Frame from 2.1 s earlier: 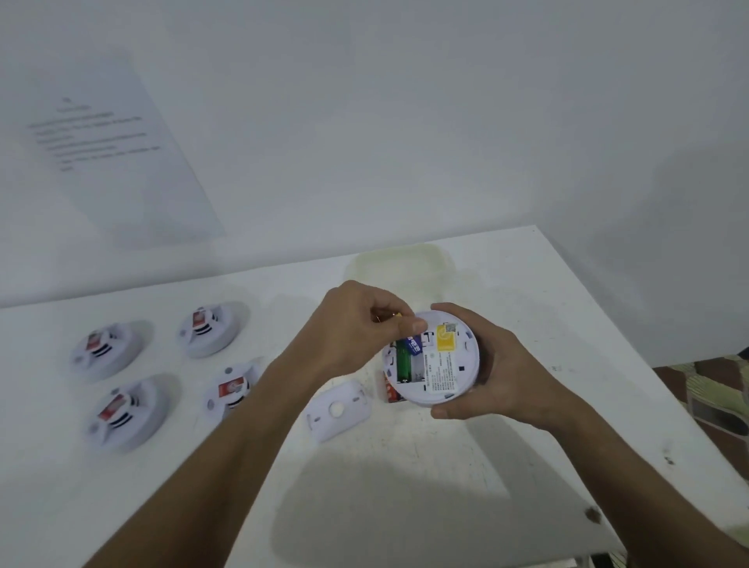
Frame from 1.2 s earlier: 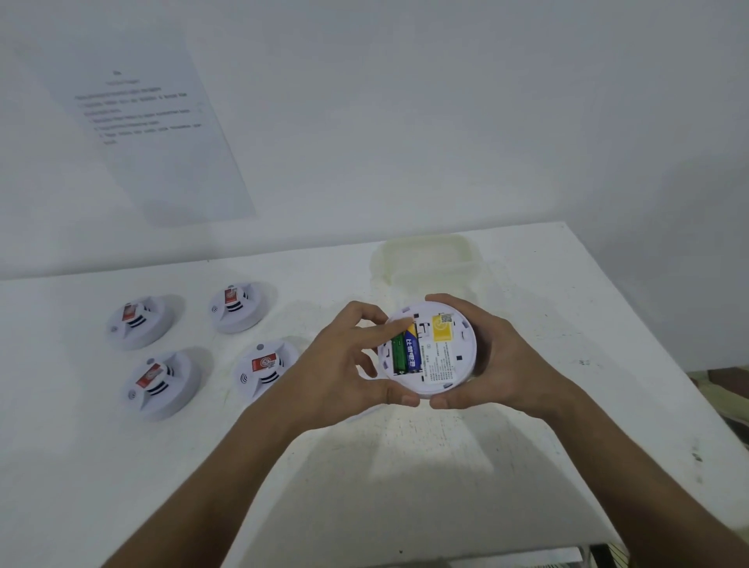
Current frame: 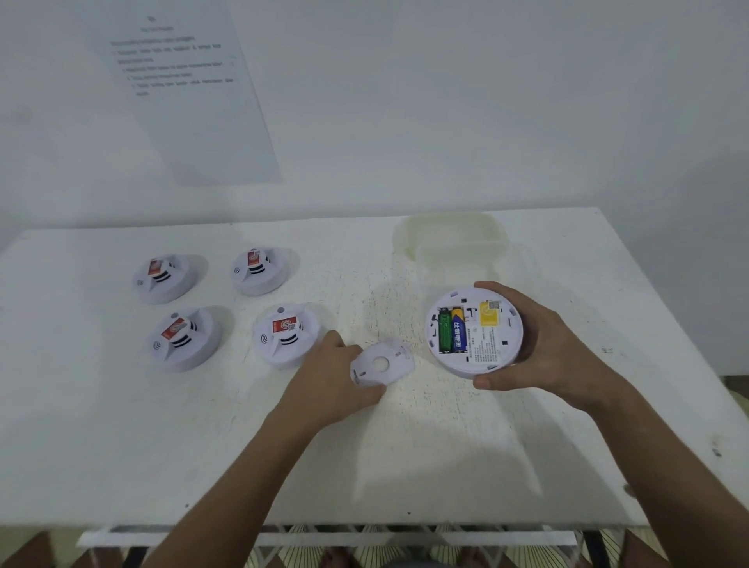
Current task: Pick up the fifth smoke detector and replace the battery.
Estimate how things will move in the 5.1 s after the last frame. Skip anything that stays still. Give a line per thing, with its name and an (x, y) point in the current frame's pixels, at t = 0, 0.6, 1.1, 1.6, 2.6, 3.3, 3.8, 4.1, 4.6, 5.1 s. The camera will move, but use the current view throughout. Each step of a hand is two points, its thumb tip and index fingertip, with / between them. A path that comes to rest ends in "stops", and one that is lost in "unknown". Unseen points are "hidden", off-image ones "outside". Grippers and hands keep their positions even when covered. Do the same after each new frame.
white round smoke detector: (474, 331) (455, 338) (453, 338) (455, 334) (462, 343) (449, 337) (435, 338) (431, 340) (429, 339) (420, 328)
white detector back plate: (382, 364) (445, 333) (449, 331) (450, 330) hidden hidden hidden hidden hidden hidden
left hand: (380, 383)/(357, 382) (441, 373)/(431, 318) (457, 366)/(445, 304) (456, 360)/(448, 300) (432, 356)/(438, 280) (444, 387)/(448, 291) (428, 382)/(426, 296) (425, 386)/(422, 295) (423, 388)/(422, 293) (413, 374)/(413, 289)
right hand: (481, 389)/(469, 295) (455, 392)/(446, 298) (453, 392)/(446, 297) (455, 390)/(447, 296) (461, 398)/(454, 285) (455, 399)/(449, 293) (440, 399)/(432, 291) (436, 400)/(428, 289) (435, 400)/(427, 289) (425, 387)/(421, 281)

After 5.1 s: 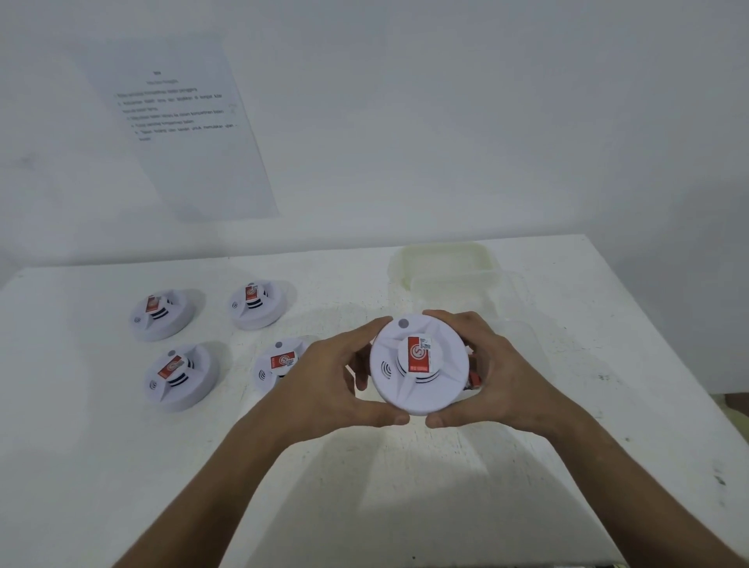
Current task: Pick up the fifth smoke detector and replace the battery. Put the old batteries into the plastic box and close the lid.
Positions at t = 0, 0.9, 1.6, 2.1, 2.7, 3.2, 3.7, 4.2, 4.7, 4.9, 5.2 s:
white round smoke detector: (419, 364) (399, 354) (385, 345) (370, 326) (342, 292) (340, 298) stops
translucent plastic lid with green rim: (444, 267) (444, 267) (444, 267) (444, 267) (444, 267) (444, 267) (444, 267) (442, 256) (445, 243) (462, 223) (488, 305)
left hand: (413, 411)/(411, 324) (390, 398)/(387, 314) (375, 389)/(370, 307) (361, 367)/(359, 291) (335, 321)/(336, 284) (329, 326)/(326, 305) (389, 262)/(380, 232) (425, 257)/(402, 249) (430, 240)/(400, 223) (438, 212)/(414, 191) (464, 298)/(435, 262)
right hand: (425, 423)/(418, 316) (405, 408)/(403, 308) (391, 398)/(389, 303) (375, 371)/(377, 286) (348, 324)/(350, 278) (347, 323)/(351, 301) (421, 269)/(437, 228) (460, 258)/(477, 237) (464, 248)/(481, 222) (481, 228)/(496, 202) (513, 317)/(528, 278)

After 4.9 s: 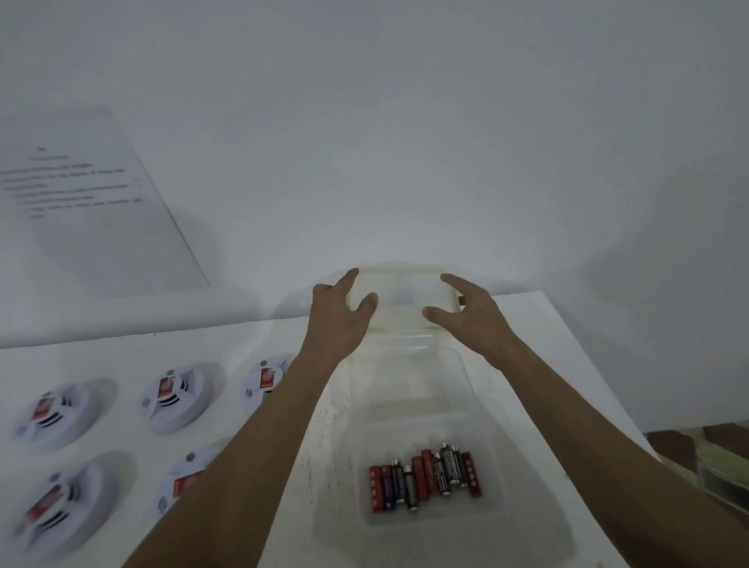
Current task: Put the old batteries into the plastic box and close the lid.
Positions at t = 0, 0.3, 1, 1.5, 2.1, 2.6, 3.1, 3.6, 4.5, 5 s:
translucent plastic lid with green rim: (404, 300) (430, 416) (429, 474) (440, 516) (436, 511) (441, 523) (439, 515) (441, 514) (435, 518) (431, 513)
left hand: (375, 291)/(351, 264) (397, 411)/(365, 361) (403, 465)/(365, 421) (414, 512)/(360, 449) (411, 511)/(365, 455) outside/(390, 448) outside/(404, 446) outside/(412, 443) (413, 527)/(376, 450) (416, 521)/(368, 439)
right hand: (424, 307)/(441, 273) (458, 428)/(475, 373) (460, 485)/(475, 424) (474, 540)/(491, 455) (457, 477)/(464, 427) outside/(463, 439) outside/(461, 440) outside/(465, 429) (466, 566)/(480, 445) (477, 545)/(481, 446)

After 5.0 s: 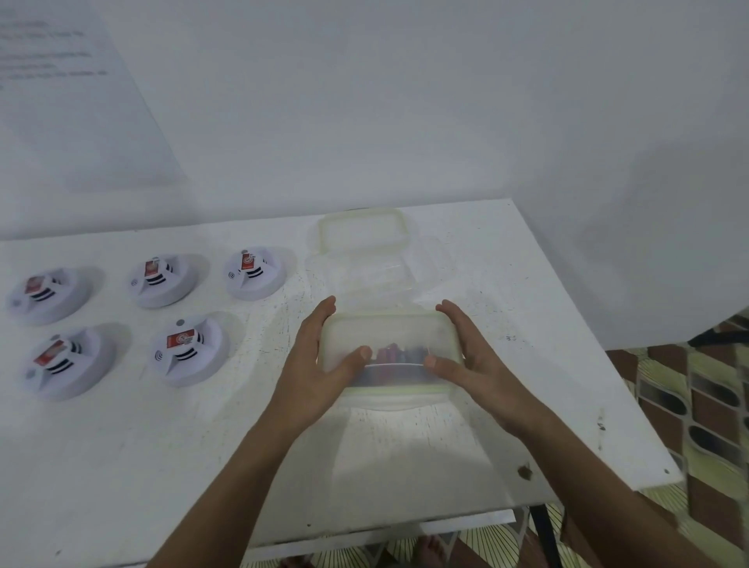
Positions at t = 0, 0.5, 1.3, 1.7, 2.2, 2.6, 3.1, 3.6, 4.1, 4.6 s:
translucent plastic lid with green rim: (362, 231) (362, 231) (362, 231) (362, 231) (362, 231) (362, 231) (362, 231) (362, 231) (361, 227) (361, 179)
left hand: (376, 349)/(338, 294) (394, 411)/(351, 299) (391, 407)/(374, 301) (381, 414)/(373, 292) (371, 405)/(385, 299) (384, 353)/(357, 291) (372, 342)/(366, 305) (341, 217)/(333, 198) (341, 227)/(313, 225) (333, 178)/(300, 155)
right hand: (423, 359)/(436, 301) (419, 398)/(444, 306) (409, 402)/(427, 299) (420, 417)/(419, 292) (412, 400)/(410, 288) (407, 386)/(430, 282) (402, 353)/(415, 301) (388, 219)/(392, 190) (377, 224)/(391, 204) (390, 171)/(405, 141)

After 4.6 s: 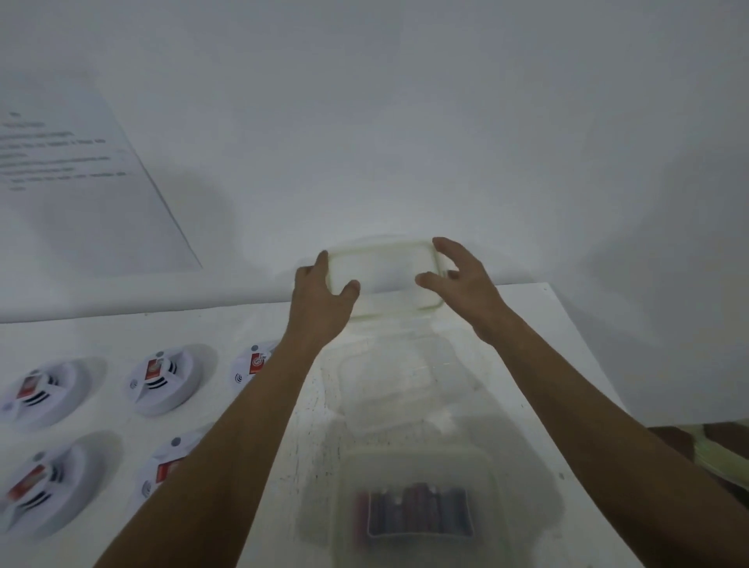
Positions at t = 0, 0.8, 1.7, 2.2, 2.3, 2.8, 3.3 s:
translucent plastic lid with green rim: (385, 279) (406, 373) (413, 363) stops
left hand: (354, 277)/(319, 249) (399, 391)/(337, 345) (400, 407)/(398, 306) (400, 404)/(405, 312) (401, 406)/(402, 307) (402, 361)/(355, 309) (399, 366)/(356, 314)
right hand: (417, 273)/(433, 237) (431, 382)/(451, 329) (422, 411)/(414, 307) (426, 402)/(411, 307) (421, 410)/(418, 302) (429, 371)/(456, 309) (425, 363)/(452, 312)

